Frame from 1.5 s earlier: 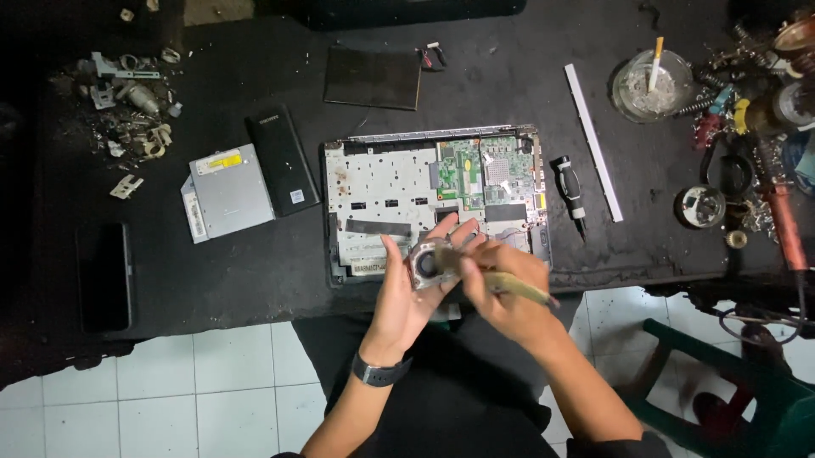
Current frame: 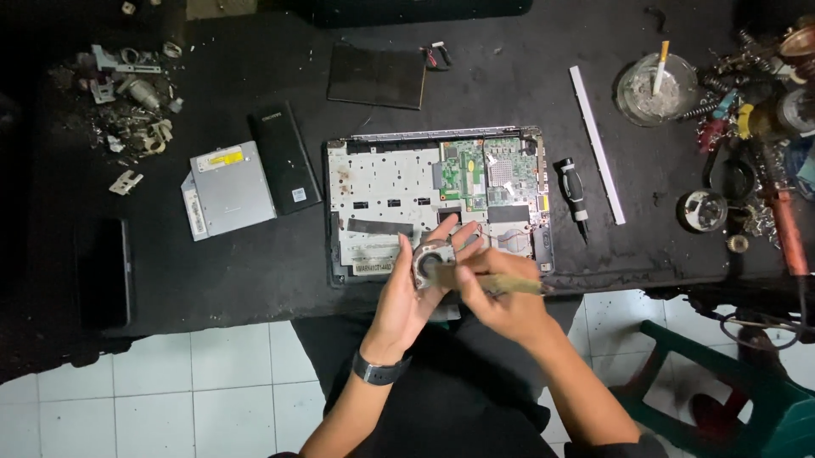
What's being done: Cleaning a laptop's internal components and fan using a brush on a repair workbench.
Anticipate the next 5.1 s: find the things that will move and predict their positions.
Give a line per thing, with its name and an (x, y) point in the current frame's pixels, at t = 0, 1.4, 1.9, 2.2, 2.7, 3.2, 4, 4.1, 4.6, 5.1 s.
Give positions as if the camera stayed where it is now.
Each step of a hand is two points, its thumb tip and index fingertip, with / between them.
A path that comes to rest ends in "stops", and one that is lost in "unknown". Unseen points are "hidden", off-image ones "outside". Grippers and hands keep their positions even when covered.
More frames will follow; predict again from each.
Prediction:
small silver laptop cooling fan: (433, 265) (440, 268) (434, 274) (436, 273) (427, 263) (429, 261) (423, 259) (424, 258) (426, 264) (450, 286)
wooden-handled paintbrush: (490, 281) (505, 276) (534, 267) (530, 267) (518, 292) (503, 303) (537, 288) (531, 293) (509, 293) (493, 284)
left hand: (397, 235)/(454, 217) (405, 237)/(460, 220) (401, 238)/(458, 222) (401, 239)/(454, 223) (384, 239)/(427, 244) (381, 250)/(417, 250) (375, 252)/(410, 250) (375, 251)/(411, 249) (378, 256)/(413, 257) (419, 274)/(455, 263)
right hand: (458, 265)/(462, 269) (463, 261)/(465, 264) (506, 247)/(505, 262) (515, 252)/(517, 261) (502, 275)/(502, 286) (497, 291)/(499, 286) (533, 280)/(531, 274) (528, 283)/(526, 279) (491, 283)/(499, 282) (486, 276)/(462, 285)

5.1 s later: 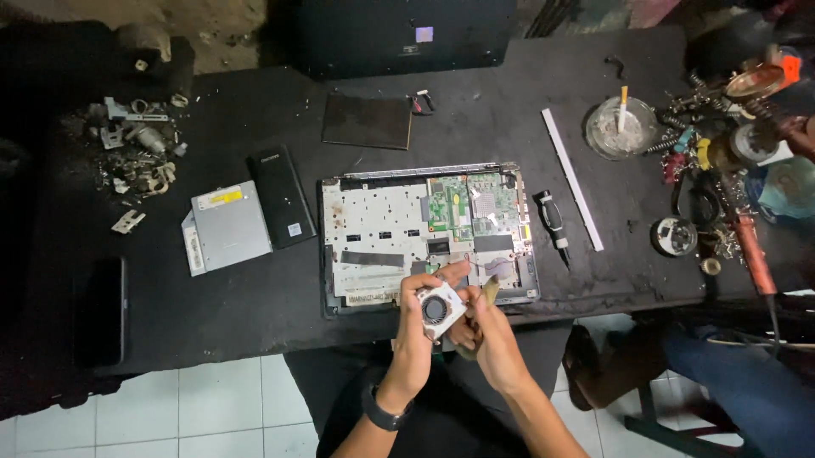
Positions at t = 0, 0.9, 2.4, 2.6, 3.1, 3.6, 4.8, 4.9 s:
small silver laptop cooling fan: (439, 309) (423, 284) (434, 294) (437, 296) (444, 298) (439, 297) (441, 290) (442, 288)
wooden-handled paintbrush: (481, 308) (494, 333) (496, 312) (502, 302) (507, 296) (509, 293) (526, 276) (541, 283)
left hand: (410, 298)/(443, 287) (386, 277)/(418, 266) (375, 278)/(450, 250) (376, 279)/(450, 251) (389, 279)/(455, 254) (383, 279)/(450, 252) (462, 296)/(458, 287) (462, 298)/(452, 286)
right hand: (474, 300)/(453, 310) (494, 333)/(484, 315) (485, 303)/(478, 294) (490, 300)/(480, 290) (495, 298)/(486, 287) (491, 298)/(480, 290) (530, 261)/(515, 270) (533, 259)/(520, 278)

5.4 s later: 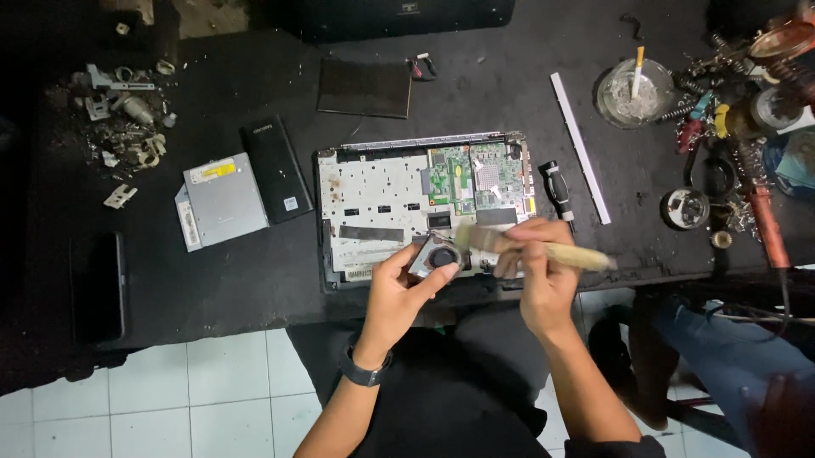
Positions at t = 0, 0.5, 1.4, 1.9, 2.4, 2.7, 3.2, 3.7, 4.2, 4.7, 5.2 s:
small silver laptop cooling fan: (438, 258) (443, 264) (391, 80) (398, 85) stops
wooden-handled paintbrush: (535, 249) (544, 267) (588, 266) (629, 225) (584, 180) (585, 189) stops
black and silver screwdriver: (559, 196) (559, 196) (559, 196) (559, 196) (559, 196) (556, 186) (571, 174) (545, 169) (541, 172) (541, 174) (536, 177)
left hand: (458, 271)/(444, 262) (454, 280)/(434, 252) (391, 72)/(383, 68) (406, 110)/(406, 98) (377, 248)/(382, 236) (381, 254)/(385, 245) stops
right hand: (540, 236)/(519, 245) (549, 234)/(526, 262) (580, 240)/(567, 277) (612, 202)/(616, 230) (568, 175)/(594, 174) (557, 189)/(580, 189) (574, 180)/(603, 137) (534, 180)/(578, 153) (531, 184)/(567, 161) (530, 184)/(569, 162) (527, 188)/(559, 169)

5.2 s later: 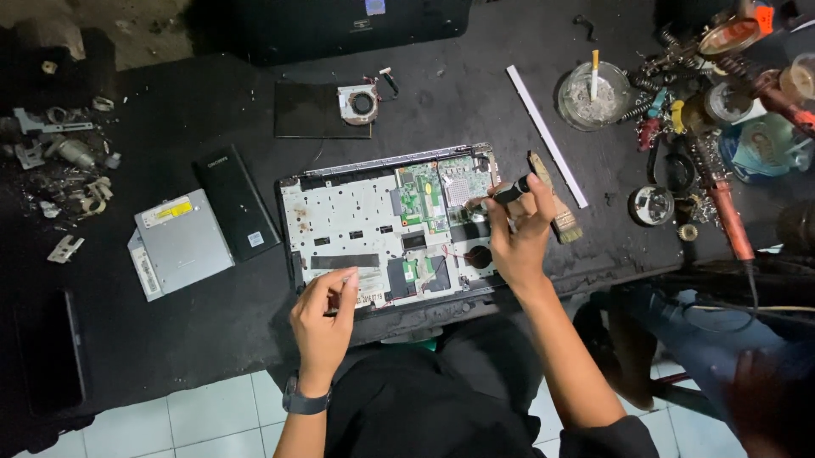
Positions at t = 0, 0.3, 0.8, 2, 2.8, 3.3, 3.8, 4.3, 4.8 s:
black and silver screwdriver: (504, 195) (490, 199) (487, 203) (497, 204) (499, 202) (495, 201) (502, 203) stops
right hand: (497, 201)/(527, 183) (481, 199)/(514, 179) (473, 210)/(502, 184) (481, 204)/(521, 188) (481, 205)/(520, 188) (478, 206)/(521, 187) (482, 210)/(524, 187) (491, 204)/(529, 184) (489, 206)/(526, 188)

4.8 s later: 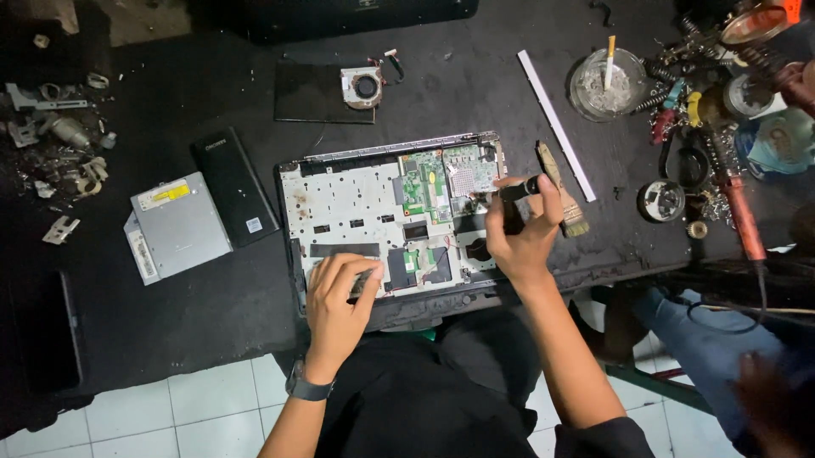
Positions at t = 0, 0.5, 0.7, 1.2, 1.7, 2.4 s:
right hand: (495, 198)/(534, 181) (491, 200)/(533, 182) (486, 197)/(530, 182) (488, 201)/(531, 182) (489, 199)/(529, 183) (495, 190)/(559, 163)

